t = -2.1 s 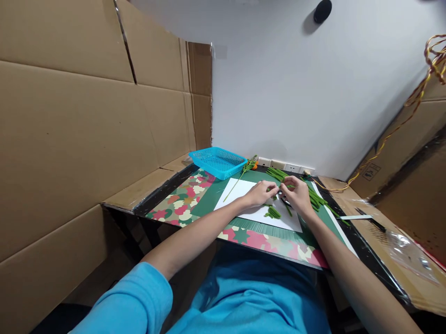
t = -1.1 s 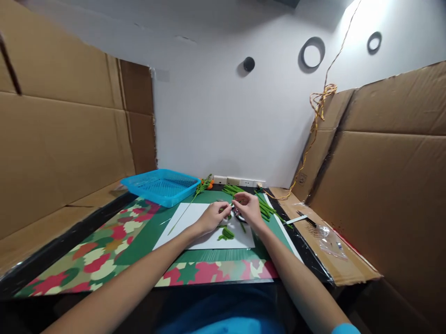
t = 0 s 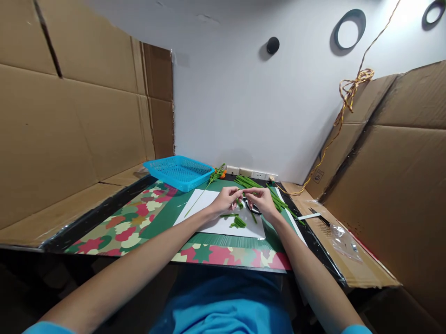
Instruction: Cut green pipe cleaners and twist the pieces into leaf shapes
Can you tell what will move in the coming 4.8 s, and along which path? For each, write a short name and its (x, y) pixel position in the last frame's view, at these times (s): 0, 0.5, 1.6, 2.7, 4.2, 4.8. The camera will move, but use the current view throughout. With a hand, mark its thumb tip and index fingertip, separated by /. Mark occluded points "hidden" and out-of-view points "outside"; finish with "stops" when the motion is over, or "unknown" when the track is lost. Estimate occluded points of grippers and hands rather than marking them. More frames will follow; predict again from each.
left hand: (245, 191)/(241, 199) (245, 193)/(240, 197) (246, 194)/(242, 196) (245, 197)/(242, 200) (243, 201)/(243, 201) (243, 197)/(241, 199)
right hand: (244, 195)/(241, 194) (242, 198)/(243, 193) (241, 198)/(242, 195) (244, 196)/(244, 199) (245, 203)/(244, 204) (244, 200)/(243, 197)

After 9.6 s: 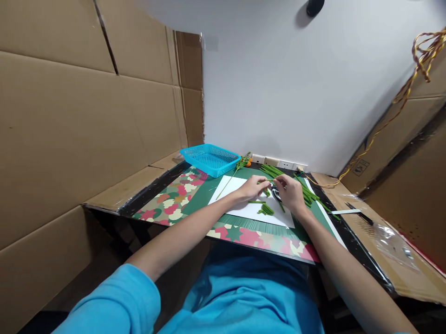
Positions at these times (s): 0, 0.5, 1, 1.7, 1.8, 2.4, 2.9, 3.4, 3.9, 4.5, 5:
left hand: (271, 183)/(268, 190) (273, 182)/(267, 188) (272, 183)/(266, 186) (271, 180)/(266, 188) (270, 176)/(263, 184) (266, 177)/(257, 181) (268, 178)/(260, 184) stops
right hand: (275, 180)/(274, 183) (272, 183)/(271, 185) (271, 181)/(273, 187) (269, 182)/(269, 189) (270, 180)/(268, 185) (265, 182)/(264, 185) (268, 180)/(265, 181) (272, 179)/(269, 179) (271, 181)/(269, 183) stops

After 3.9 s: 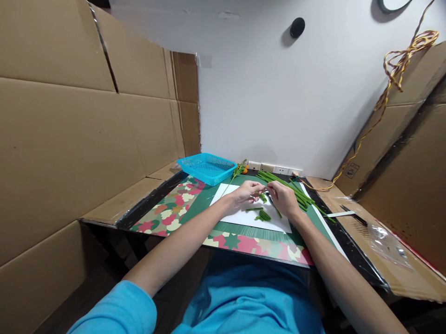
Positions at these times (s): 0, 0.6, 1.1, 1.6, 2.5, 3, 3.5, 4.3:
right hand: (268, 187)/(266, 189) (266, 189)/(264, 190) (265, 187)/(264, 189) (265, 187)/(265, 187) (266, 187)/(269, 190) (265, 189)/(266, 191) (267, 191)/(264, 190) (275, 195)/(274, 193)

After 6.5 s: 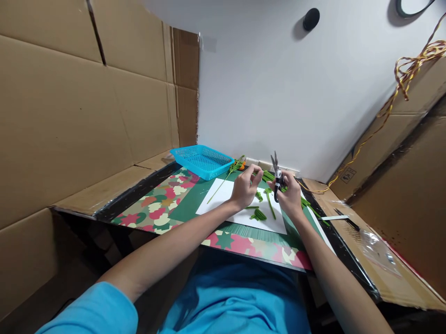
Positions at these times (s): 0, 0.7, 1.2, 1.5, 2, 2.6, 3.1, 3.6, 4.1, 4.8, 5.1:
black-handled scissors: (278, 174) (269, 179) stops
short green pipe cleaner piece: (261, 170) (250, 166) (249, 166) (249, 164) (248, 165) (248, 164) (247, 164) (249, 165) (249, 165) (251, 167) (251, 168)
left hand: (265, 172)/(262, 177) (253, 164)/(250, 170) (252, 162)/(249, 170) (252, 164)/(250, 170) (250, 163)/(248, 171) (250, 162)/(248, 171) (251, 161)/(249, 171) (253, 162)/(250, 172) (253, 162)/(250, 172) (258, 166)/(254, 174) (257, 167)/(254, 174)
right hand: (271, 182)/(276, 175) (277, 192)/(271, 177) (277, 191)/(272, 179) (272, 186)/(272, 179) (270, 186)/(272, 179) (270, 187)/(271, 180) stops

